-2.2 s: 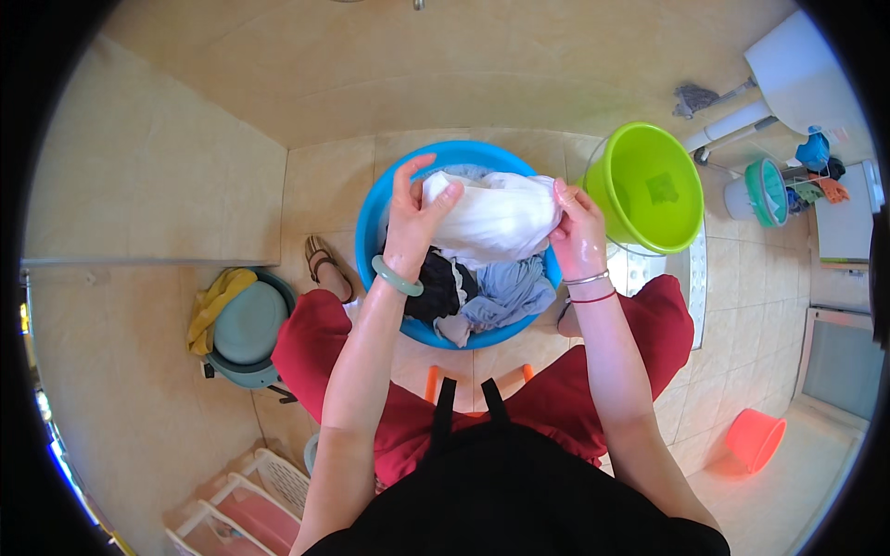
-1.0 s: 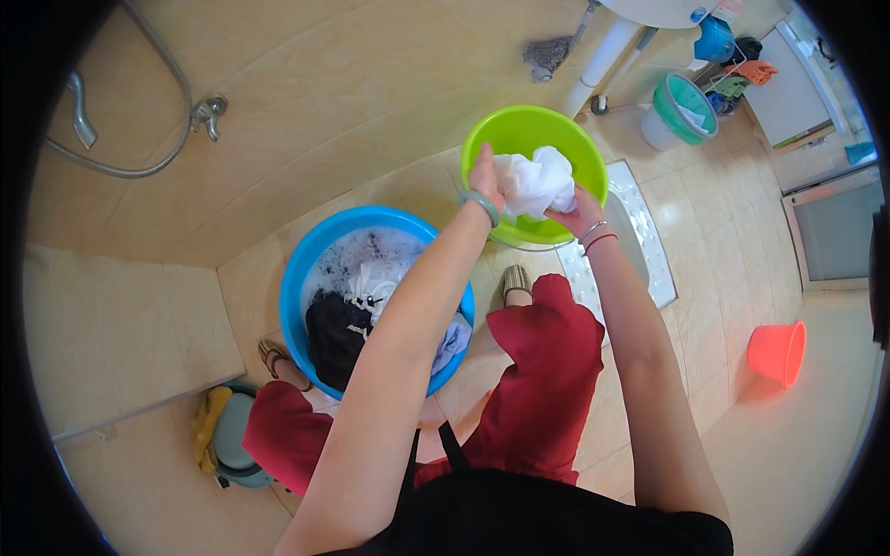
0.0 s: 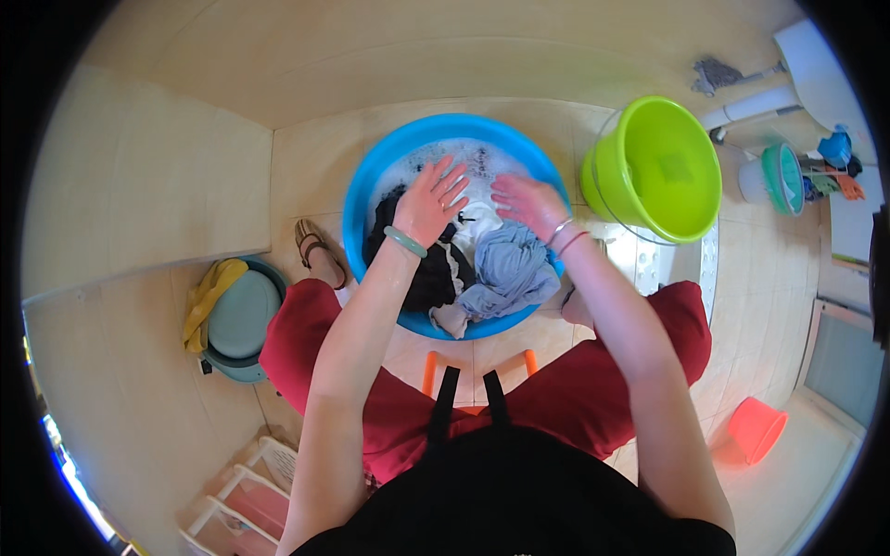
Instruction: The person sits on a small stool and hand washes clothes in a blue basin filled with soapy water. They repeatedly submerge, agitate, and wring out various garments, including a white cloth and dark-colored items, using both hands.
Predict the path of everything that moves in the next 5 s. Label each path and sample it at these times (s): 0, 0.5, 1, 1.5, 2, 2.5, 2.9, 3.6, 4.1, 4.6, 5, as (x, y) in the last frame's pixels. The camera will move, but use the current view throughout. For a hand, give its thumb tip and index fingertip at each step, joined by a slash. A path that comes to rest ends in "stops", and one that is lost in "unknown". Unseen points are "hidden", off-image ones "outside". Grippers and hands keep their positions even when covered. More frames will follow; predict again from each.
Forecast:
white garment: (477, 221) (466, 221) (475, 219) (449, 219) (463, 217) (445, 249) (492, 200) (523, 203) (498, 207) (504, 209) (493, 193)
left hand: (434, 163)/(458, 159) (428, 219)/(432, 213) (455, 235)/(452, 193) (401, 191)/(420, 183) (365, 163)/(382, 150) (462, 153)/(467, 116) (462, 185)/(465, 165) (523, 236)/(513, 199) (451, 144)/(496, 153) (435, 181)/(444, 170) (425, 139)/(423, 115)
right hand: (515, 176)/(503, 177) (483, 226)/(489, 218) (525, 147)/(500, 143) (531, 209)/(537, 211) (576, 186)/(572, 184) (480, 196)/(493, 186) (551, 130)/(540, 143) (567, 157)/(556, 145) (526, 196)/(530, 186) (567, 177)/(566, 163) (562, 172)/(558, 163)

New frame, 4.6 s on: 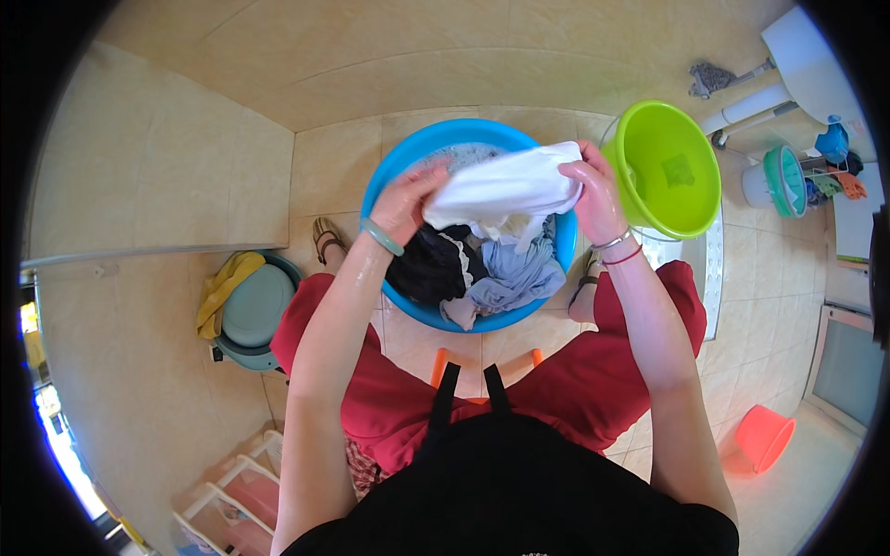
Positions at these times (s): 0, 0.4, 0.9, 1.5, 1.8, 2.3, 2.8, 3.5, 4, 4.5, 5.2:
white garment: (503, 192) (495, 177) (511, 196) (499, 219) (493, 213) (512, 214) (504, 223) (502, 223) (494, 223) (501, 216) (495, 183)
left hand: (444, 173)/(452, 165) (435, 135)/(433, 115) (454, 204)/(455, 181) (474, 202)/(491, 192) (500, 230)/(504, 194) (497, 233)/(501, 230) (482, 204)/(485, 206) (489, 212)/(482, 210) (465, 211)/(460, 207) (469, 204)/(482, 214) (460, 160)/(475, 146)
right hand: (561, 166)/(560, 154) (557, 162)/(554, 156) (533, 160)/(518, 167) (515, 198)/(533, 205) (513, 191)/(510, 199) (531, 183)/(521, 178) (520, 194)/(518, 188) (513, 198)/(515, 195) (506, 212)/(509, 207) (521, 188)/(517, 181) (538, 183)/(538, 159)

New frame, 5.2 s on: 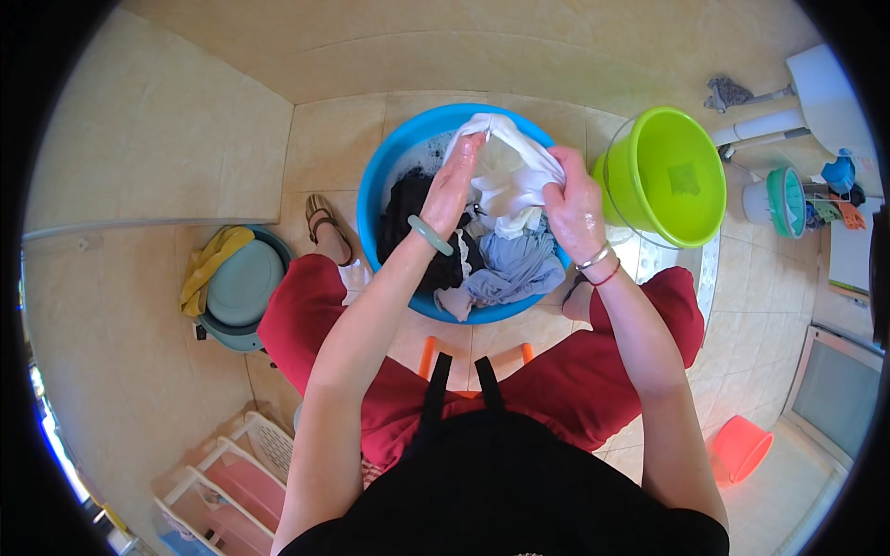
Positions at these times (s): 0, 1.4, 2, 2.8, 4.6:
white garment: (509, 174) (488, 191) (489, 212) (491, 208) (489, 202)
left hand: (475, 147)/(489, 133) (468, 142)/(489, 158) (477, 171)/(499, 172) (459, 168)/(488, 171) (449, 181)/(465, 176)
right hand: (553, 179)/(556, 154) (465, 193)/(474, 191) (479, 167)/(487, 176) (496, 163)/(499, 158) (434, 209)/(442, 206)

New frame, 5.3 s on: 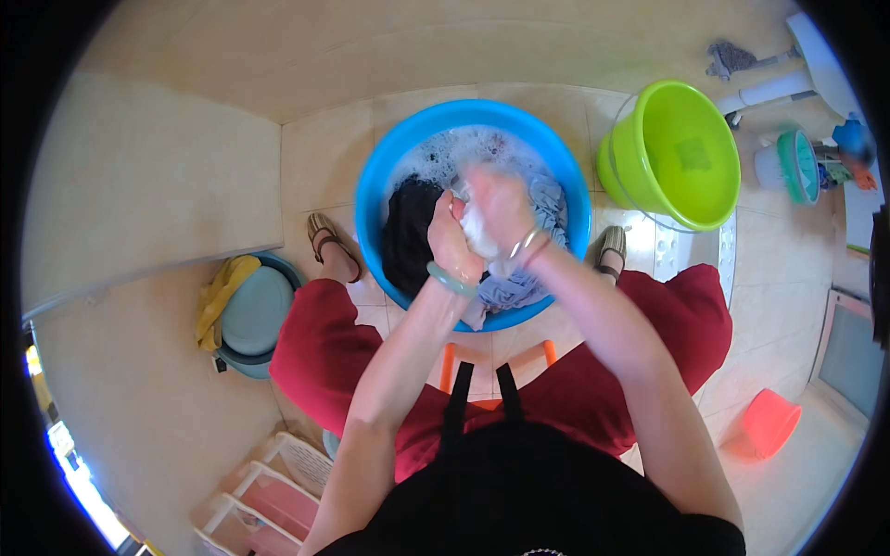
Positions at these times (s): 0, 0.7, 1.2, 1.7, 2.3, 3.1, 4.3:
white garment: (476, 228) (461, 200) (488, 204) (496, 204) (496, 214) (439, 196) (471, 200)
left hand: (445, 190)/(460, 196) (441, 165)/(454, 156) (413, 165)/(442, 167) (441, 187)/(459, 192) (439, 192)/(447, 193) (438, 177)/(443, 168) (403, 176)/(434, 162)
right hand: (456, 198)/(465, 199) (481, 225)/(463, 163) (421, 274)/(411, 232) (431, 213)/(440, 217) (418, 245)/(427, 233) (481, 221)/(478, 166) (443, 254)/(415, 230)

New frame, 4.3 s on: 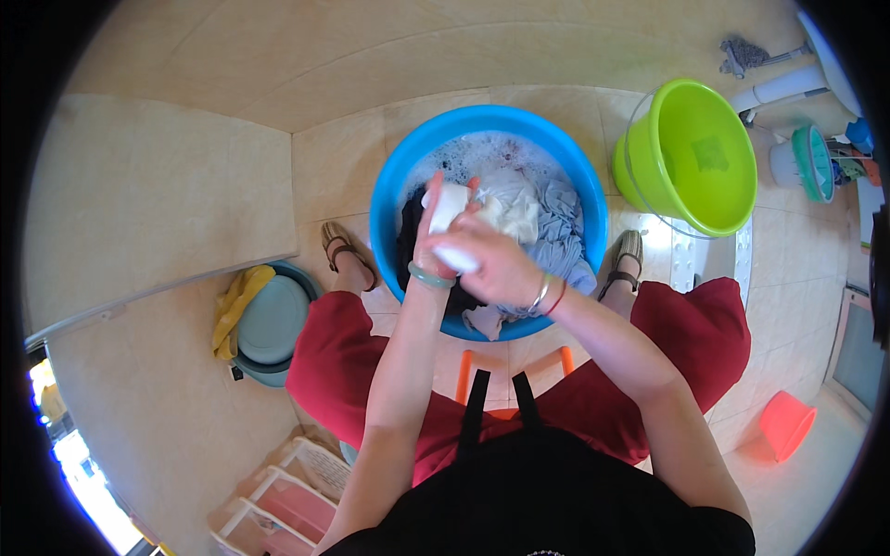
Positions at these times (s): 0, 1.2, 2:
white garment: (489, 213) (520, 249) (514, 240)
left hand: (420, 188)/(452, 172) (451, 218)/(467, 213) (486, 224)/(476, 215)
right hand: (461, 268)/(432, 244) (442, 253)/(457, 250) (505, 186)/(510, 186)

